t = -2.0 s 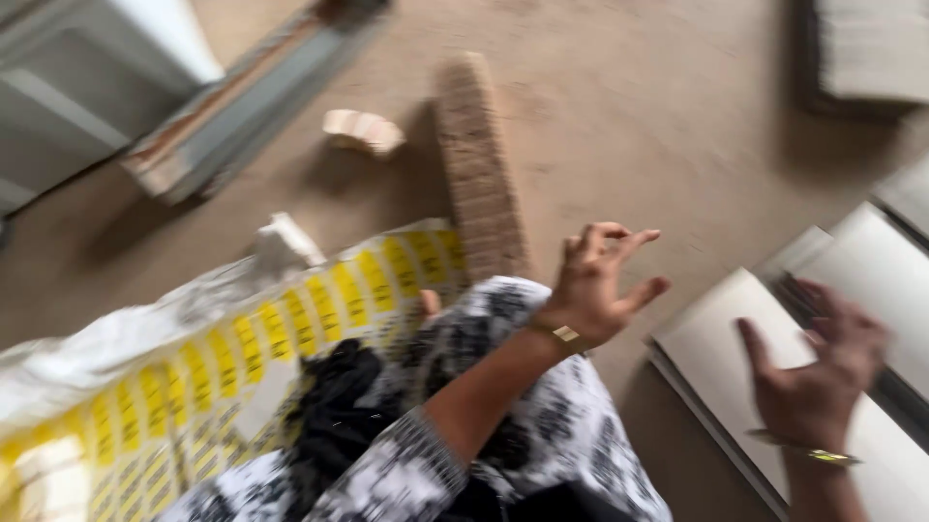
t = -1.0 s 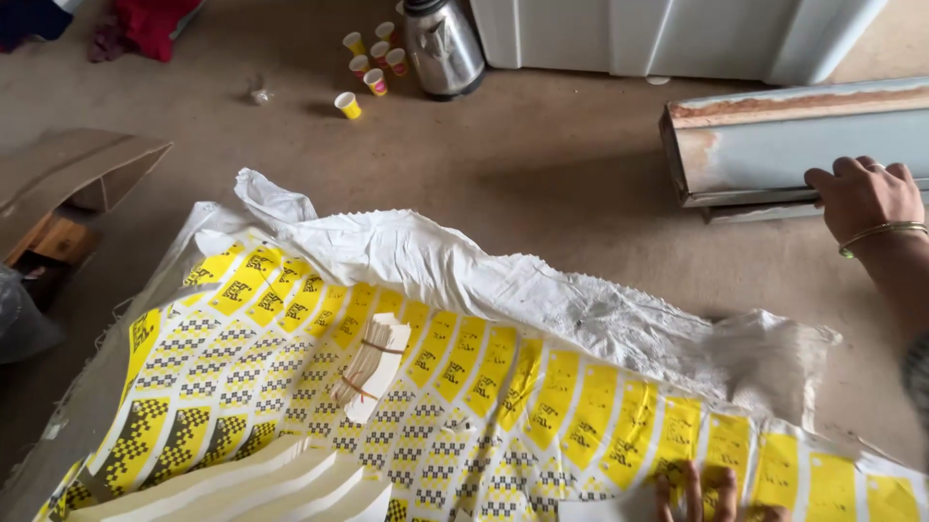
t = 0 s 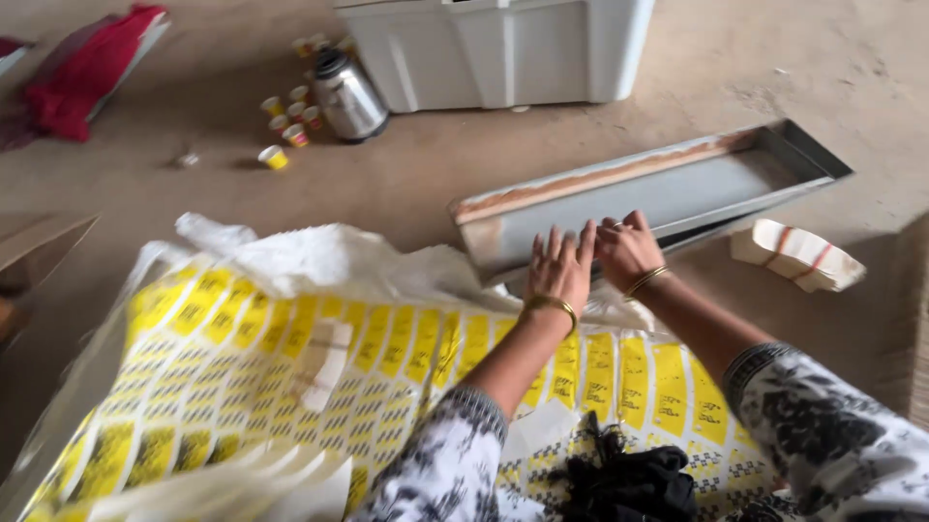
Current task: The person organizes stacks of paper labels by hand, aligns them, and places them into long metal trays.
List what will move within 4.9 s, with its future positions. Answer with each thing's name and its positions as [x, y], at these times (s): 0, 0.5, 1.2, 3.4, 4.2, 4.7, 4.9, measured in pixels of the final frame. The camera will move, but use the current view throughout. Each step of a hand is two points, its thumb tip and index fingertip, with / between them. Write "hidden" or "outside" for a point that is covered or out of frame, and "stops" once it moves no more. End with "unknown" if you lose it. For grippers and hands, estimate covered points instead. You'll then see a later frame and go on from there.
long rusty metal tray: [639, 196] [626, 172] [605, 155] [495, 284] [536, 289] [500, 322] [500, 322]
wooden block: [907, 319] [907, 319] [907, 319] [815, 307] [676, 309] hidden hidden
left hand: [572, 258]/[581, 214] [579, 217]/[578, 206] [515, 254]/[495, 231] [427, 402]/[417, 403] [461, 380]/[470, 369] [265, 509]/[201, 493] [224, 513]/[189, 494]
right hand: [595, 248]/[589, 241] [625, 246]/[674, 194] [599, 212]/[646, 175] [815, 384]/[898, 321] unknown

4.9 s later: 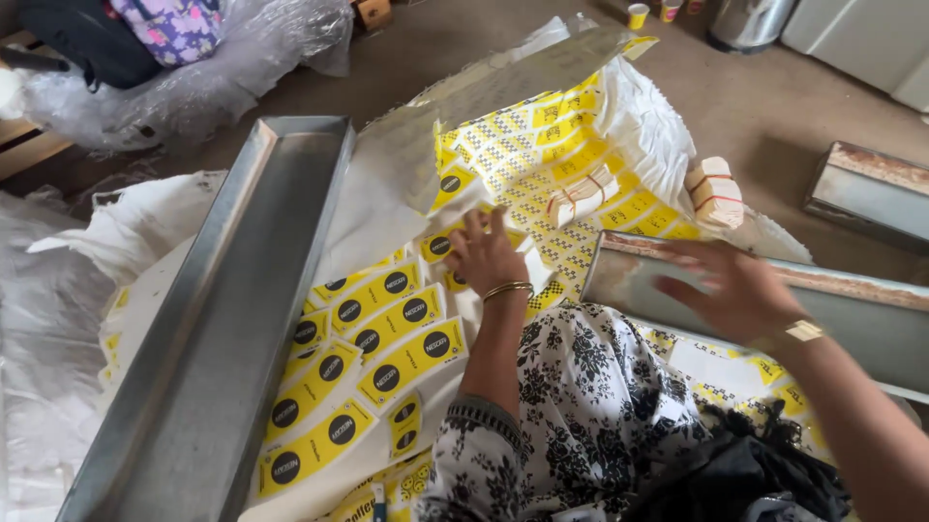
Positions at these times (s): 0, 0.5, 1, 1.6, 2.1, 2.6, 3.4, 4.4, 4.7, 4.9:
stack of yellow Nescafe labels: [450, 241] [470, 222] [486, 225] [505, 212] [491, 212] [473, 203] [470, 211] [462, 193] [613, 209] [711, 312]
left hand: [508, 245]/[505, 215] [531, 239]/[508, 208] [506, 236]/[499, 212] [493, 210]/[488, 204] [461, 202]/[481, 159] [459, 203]/[470, 169] [454, 208]/[465, 174] [440, 192]/[451, 165] [434, 191]/[443, 165] [455, 195]/[467, 163]
right hand: [658, 285]/[667, 253] [527, 206]/[521, 242] [545, 223]/[553, 215] [512, 190]/[501, 217] [490, 208]/[503, 227] [488, 207]/[492, 223] [481, 209]/[484, 225] [464, 220]/[476, 205] [640, 220]/[642, 213] [717, 313]/[731, 313]

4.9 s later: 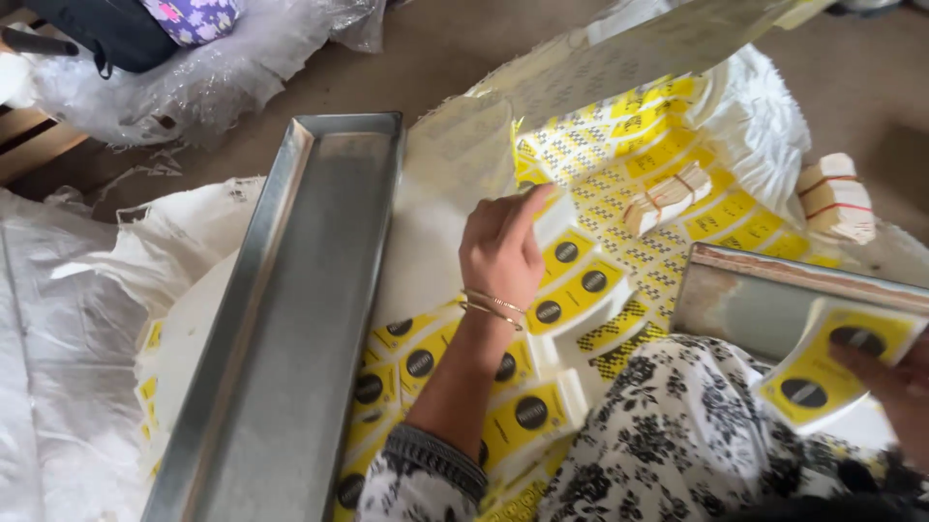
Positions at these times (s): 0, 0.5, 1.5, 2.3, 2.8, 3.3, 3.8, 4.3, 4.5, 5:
stack of yellow Nescafe labels: [835, 365] [764, 520] [708, 459] [775, 307] [765, 305] [760, 308] [775, 315] stops
stack of yellow Nescafe labels: hidden [539, 268] [539, 268] [539, 268] [539, 268] [539, 268] [539, 268] [539, 268] [552, 262] [573, 258]
left hand: [530, 224]/[553, 187] [710, 501]/[748, 480] [676, 453]/[667, 420] [695, 301]/[712, 280] [731, 305]/[737, 261] [751, 332]/[774, 264] [603, 295]/[582, 251] [653, 313]/[628, 269] [597, 254]/[592, 218] [542, 226]/[559, 180]
right hand: [831, 358]/[846, 357] outside/[798, 482] [739, 487]/[735, 435] [770, 306]/[790, 303] [750, 300]/[769, 292] [753, 318]/[764, 289] [696, 275]/[665, 282] [584, 199]/[566, 238] [568, 211]/[557, 229] [606, 201]/[594, 233]

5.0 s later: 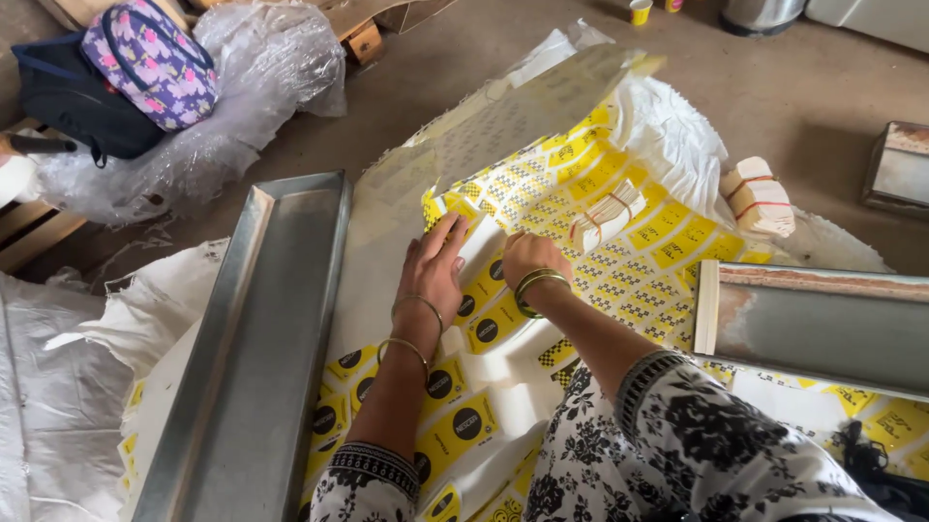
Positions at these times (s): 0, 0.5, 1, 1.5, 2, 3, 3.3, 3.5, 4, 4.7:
stack of yellow Nescafe labels: [482, 286] [486, 284] [486, 283] [481, 287] [502, 282] [667, 479] [672, 477] [644, 453] [655, 450] [697, 482]
left hand: [459, 261]/[466, 219] [458, 254]/[460, 217] [451, 255]/[452, 217] [452, 258]/[456, 222] [454, 258]/[458, 221] [666, 489]/[664, 423] [607, 460]/[583, 412] [607, 459]/[580, 409] [550, 454]/[561, 402] [655, 404]/[639, 381]
right hand: [521, 230]/[522, 259] [518, 242]/[524, 245] [520, 232]/[527, 239] [511, 276]/[528, 292] [499, 298]/[519, 291] [659, 498]/[642, 400] outside/[698, 415] [677, 477]/[659, 414] [652, 478]/[658, 415] [714, 487]/[707, 424]

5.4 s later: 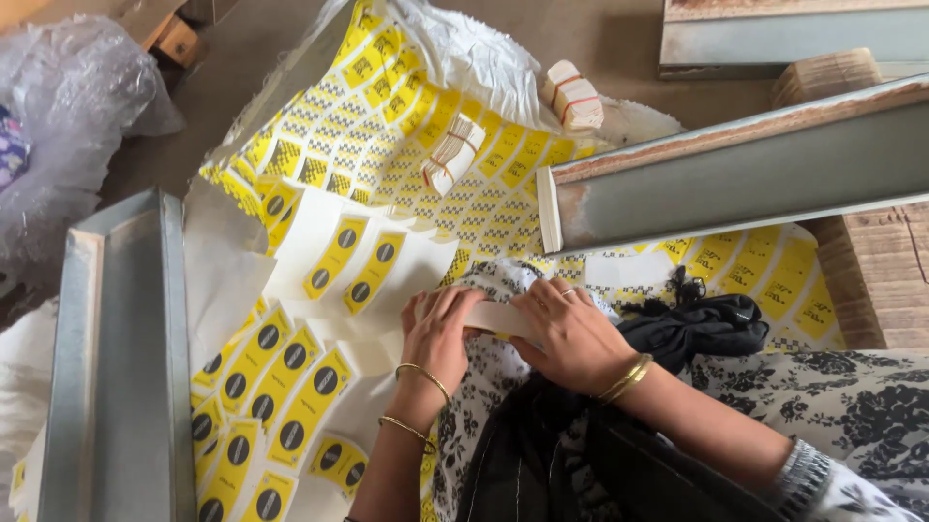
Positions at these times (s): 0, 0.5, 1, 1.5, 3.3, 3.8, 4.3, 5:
long rusty metal tray: [748, 171] [748, 171] [748, 171] [748, 171] [748, 171] [748, 171] [748, 171] [778, 171]
stack of yellow Nescafe labels: [501, 319] [571, 205] [562, 202] [556, 213] [559, 207] [559, 207] [559, 207] [550, 216]
left hand: [463, 325]/[481, 294] [540, 212]/[537, 180] [549, 236]/[533, 182] [554, 257]/[544, 189] unknown
right hand: [513, 341]/[517, 298] [573, 210]/[597, 204] [554, 218]/[583, 214] [561, 219]/[567, 190] unknown

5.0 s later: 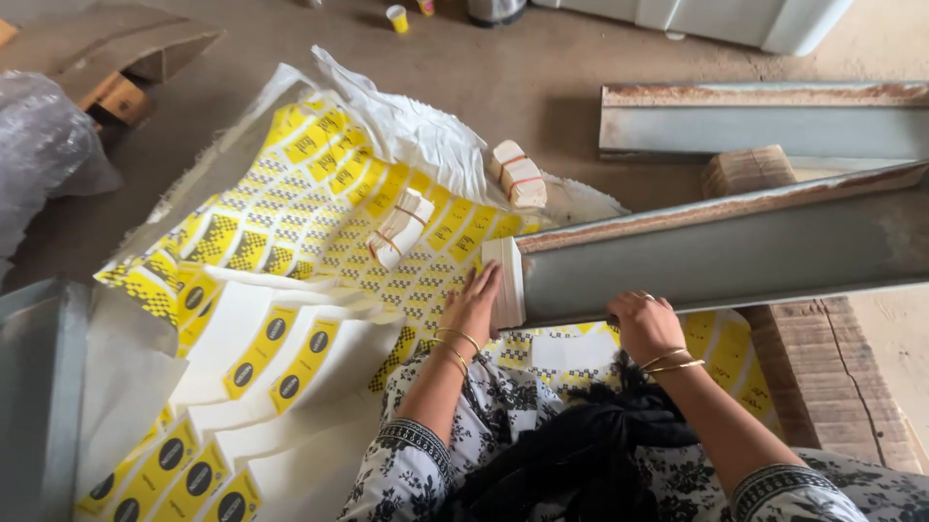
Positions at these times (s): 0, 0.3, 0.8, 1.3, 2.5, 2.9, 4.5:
long rusty metal tray: [726, 254] [710, 304] [699, 322] [699, 322] [699, 322] [699, 322] [736, 291]
left hand: [486, 318]/[499, 261] [479, 313]/[503, 263] [482, 308]/[511, 270] [498, 332]/[529, 271] [348, 338]/[318, 307] [417, 333]/[403, 299] [722, 346]/[753, 341]
right hand: [622, 316]/[614, 313] [599, 344]/[607, 341] [525, 310]/[533, 278] [520, 313]/[533, 268] [512, 346]/[508, 323] [815, 346]/[828, 309] [889, 490]/[925, 446]

